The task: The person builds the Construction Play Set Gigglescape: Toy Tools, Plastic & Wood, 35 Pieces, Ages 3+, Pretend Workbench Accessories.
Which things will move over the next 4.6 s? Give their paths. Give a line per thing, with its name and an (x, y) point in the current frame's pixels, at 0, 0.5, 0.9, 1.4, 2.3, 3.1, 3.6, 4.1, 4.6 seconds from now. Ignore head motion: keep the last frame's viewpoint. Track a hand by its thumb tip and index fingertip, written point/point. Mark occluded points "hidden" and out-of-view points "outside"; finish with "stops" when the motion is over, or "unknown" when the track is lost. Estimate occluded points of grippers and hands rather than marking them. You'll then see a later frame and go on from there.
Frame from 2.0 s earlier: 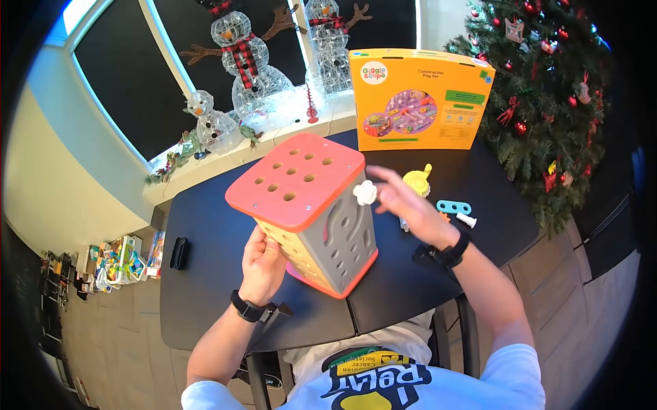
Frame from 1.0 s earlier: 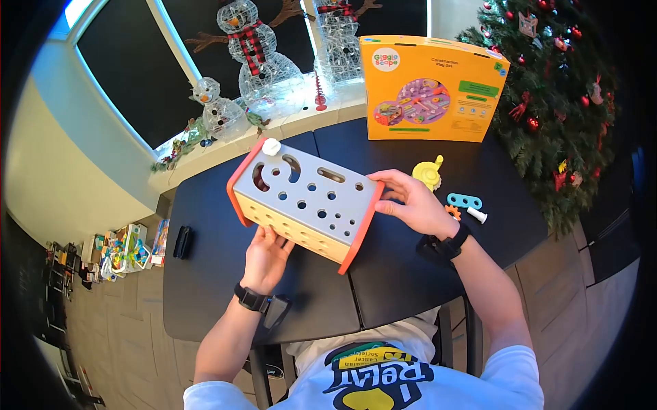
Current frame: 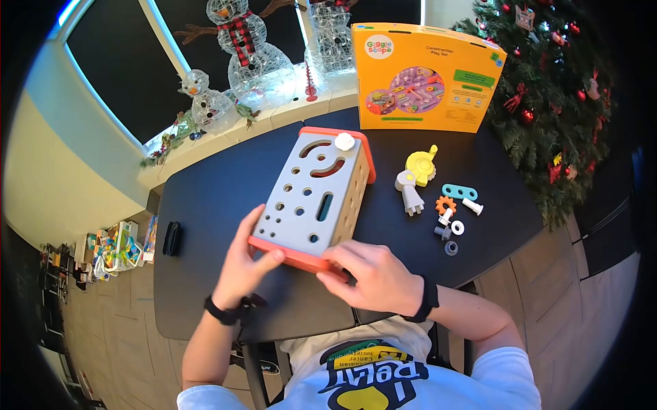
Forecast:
wooden toy workbench with red ends: (316, 199) (302, 196) (299, 202) (301, 203) (296, 206) (293, 205) (292, 200) (289, 196) (298, 205)
gray toy bolt: (441, 233) (441, 233) (441, 233) (441, 233) (344, 267) (317, 228) (317, 227) (312, 205) (310, 173)
left hand: (284, 252)/(262, 206) (290, 264)/(258, 212) (255, 247)/(227, 188) (258, 237)/(225, 198) (346, 284)/(344, 264) (315, 236)/(293, 237) (303, 235)/(308, 216) (293, 217)/(307, 198) (291, 223)/(303, 167)
right hand: (325, 280)/(329, 263) (357, 174)/(366, 142) (375, 215)/(376, 182) (456, 243)/(455, 221) (354, 284)/(351, 267) (356, 231)/(358, 176) (355, 240)/(369, 171) (364, 224)/(369, 178) (366, 192)/(363, 167)

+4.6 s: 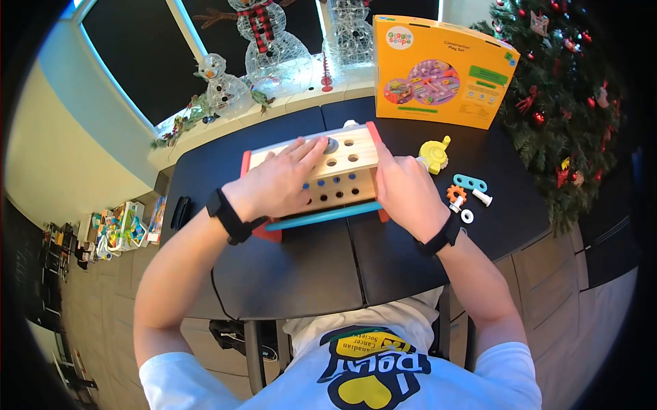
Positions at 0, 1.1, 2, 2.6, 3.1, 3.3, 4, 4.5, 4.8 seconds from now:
wooden toy workbench with red ends: (316, 177) (336, 213) (321, 206) stops
gray toy bolt: (331, 146) (330, 167) (312, 161) stops
left hand: (308, 195)/(323, 141) (321, 205)/(320, 168) (299, 186)/(305, 161) stops
right hand: (383, 169)/(382, 145) (456, 237)/(458, 233) (332, 181)/(332, 170) (320, 179)/(322, 168) (319, 182)/(326, 173) (317, 182)/(324, 173) (317, 181)/(318, 173) (315, 183)/(319, 174) (318, 174)/(319, 169)

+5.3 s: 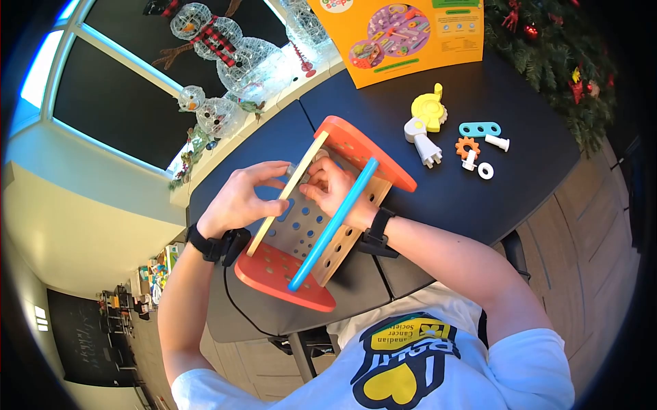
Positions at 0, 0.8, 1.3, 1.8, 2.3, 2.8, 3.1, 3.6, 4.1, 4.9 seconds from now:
wooden toy workbench with red ends: (316, 213) (317, 214) (318, 216) (320, 216) (322, 218) (323, 207) (321, 193) (306, 176) (313, 172) (308, 182)
gray toy bolt: (292, 169) (292, 170) (292, 172) (294, 171) (295, 174) (303, 169) (308, 163) (314, 183) (336, 199) (333, 206)
long white toy peg: (497, 141) (497, 141) (497, 141) (497, 141) (497, 141) (497, 141) (493, 141) (497, 142) (466, 132) (430, 171)
orange toy gear: (467, 148) (467, 148) (467, 148) (467, 148) (467, 148) (467, 148) (467, 148) (467, 148) (463, 148) (420, 200)
left hand: (284, 207)/(286, 171) (282, 208)/(287, 168) (282, 209)/(287, 168) (284, 209)/(288, 170) (291, 215)/(277, 172) (300, 224)/(280, 176) (298, 224)/(274, 158) (298, 224)/(274, 166) (318, 226)/(293, 176) (357, 264)/(359, 237)
right hand: (302, 181)/(307, 176) (302, 181)/(307, 178) (304, 188)/(309, 181) (303, 182)/(304, 177) (330, 197)/(326, 189) (444, 218)/(440, 205) (502, 143)/(501, 132) (504, 153)/(505, 139) (471, 147)/(478, 134) (433, 183)/(438, 167)

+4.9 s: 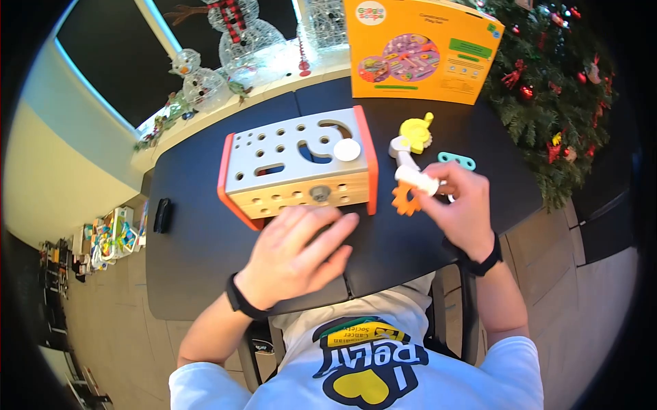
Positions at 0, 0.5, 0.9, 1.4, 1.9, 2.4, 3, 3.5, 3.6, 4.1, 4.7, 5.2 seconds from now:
long white toy peg: (417, 179) (323, 231) (280, 235) (287, 231) (278, 213) (271, 206) (273, 201) (274, 200) (275, 199) (278, 196) (278, 202) (288, 213)
orange toy gear: (407, 200) (352, 211) (306, 219) (278, 230) (277, 221) (269, 201) (271, 192) (272, 191) (272, 190) (275, 189) (276, 195) (286, 205)
left hand: (339, 248)/(352, 218) (334, 256)/(326, 229) (291, 258)/(274, 238) (291, 252)/(275, 242) (279, 229)/(267, 212) (272, 212)/(248, 183) (272, 210)/(260, 168) (272, 209)/(259, 170) (272, 209)/(259, 170) (273, 204)/(262, 166) (275, 211)/(261, 172) (272, 218)/(257, 182)
right hand: (418, 190)/(426, 176) (337, 243)/(331, 228) (320, 217)/(318, 195) (291, 238)/(290, 225) (294, 230)/(285, 205) (291, 218)/(275, 170) (295, 206)/(273, 166) (288, 190)/(270, 161) (288, 191)/(270, 162) (290, 194)/(271, 161) (380, 155)/(378, 140) (401, 167)/(414, 162)

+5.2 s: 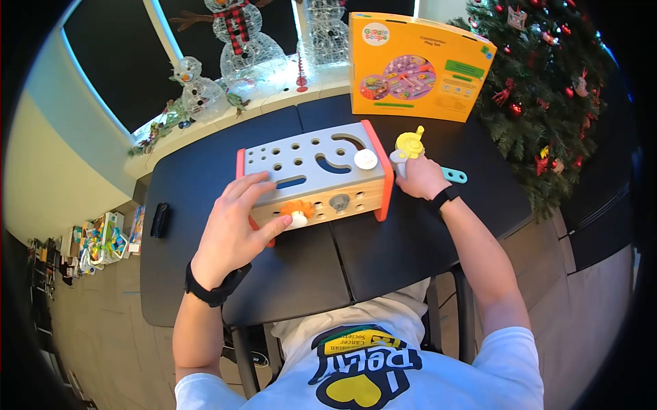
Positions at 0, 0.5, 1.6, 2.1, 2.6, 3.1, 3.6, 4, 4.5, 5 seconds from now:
long white toy peg: (298, 218) (300, 219) (300, 219) (300, 219) (300, 219) (300, 219) (300, 219) (300, 219) (300, 219) (321, 184)
orange toy gear: (297, 210) (300, 212) (300, 212) (300, 212) (300, 212) (300, 212) (300, 212) (300, 212) (300, 212) (311, 187)
yellow and gray toy saw: (408, 150) (382, 69) (232, 142) (232, 145) (234, 146) (235, 147) (235, 147) (235, 147) (235, 147) (239, 119)
short white toy bolt: (437, 196) (437, 196) (437, 196) (437, 196) (437, 196) (434, 202) (396, 230) (365, 260) (232, 198) (226, 190)
left hand: (285, 221)/(270, 187) (291, 185)/(278, 149) (249, 146)/(243, 113) (252, 147)/(247, 118) (248, 143)/(245, 116) (260, 238)/(245, 162) (268, 218)/(238, 176) (351, 284)/(366, 264) (232, 208)/(225, 186) (222, 197)/(221, 189)
right hand: (399, 180)/(410, 175) (388, 139)/(398, 118) (362, 192)/(374, 148) (364, 191)/(374, 148) (379, 202)/(389, 151) (433, 212)/(427, 196) (389, 247)/(396, 225) (351, 284)/(364, 253) (331, 244)/(284, 219) (341, 192)/(290, 161)

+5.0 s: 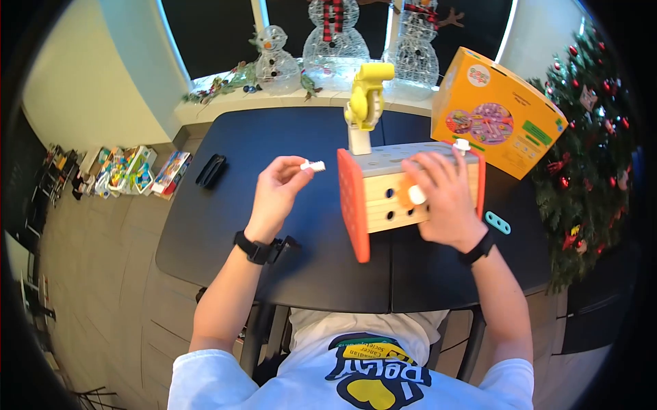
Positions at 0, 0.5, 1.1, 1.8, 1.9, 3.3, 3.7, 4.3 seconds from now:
wooden toy workbench with red ends: (409, 192) (410, 196) (410, 211) (415, 211) (414, 209) stops
long white toy peg: (417, 194) (411, 161) (402, 167) stops
orange toy gear: (409, 193) (407, 169) (401, 175) stops
yellow and gray toy saw: (364, 105) (354, 120) (363, 140) stops
short white toy bolt: (313, 166) (337, 192) (339, 201) (339, 203) (339, 203) hidden hidden hidden
white toy nut: (491, 251) (491, 251) (491, 251) (491, 251) (491, 251) (491, 251) (493, 252) (409, 274)
left hand: (309, 171)/(308, 163) (335, 196)/(331, 190) (336, 202)/(334, 197) (335, 207)/(335, 199) (336, 207)/(335, 200) (343, 208)/(347, 202) stops
right hand: (426, 207)/(401, 163) (435, 194)/(397, 141) (423, 203)/(392, 145) (498, 233)/(506, 199) (483, 231)/(493, 195) (493, 260)/(498, 238) (491, 256)/(493, 253) (412, 279)/(414, 265)

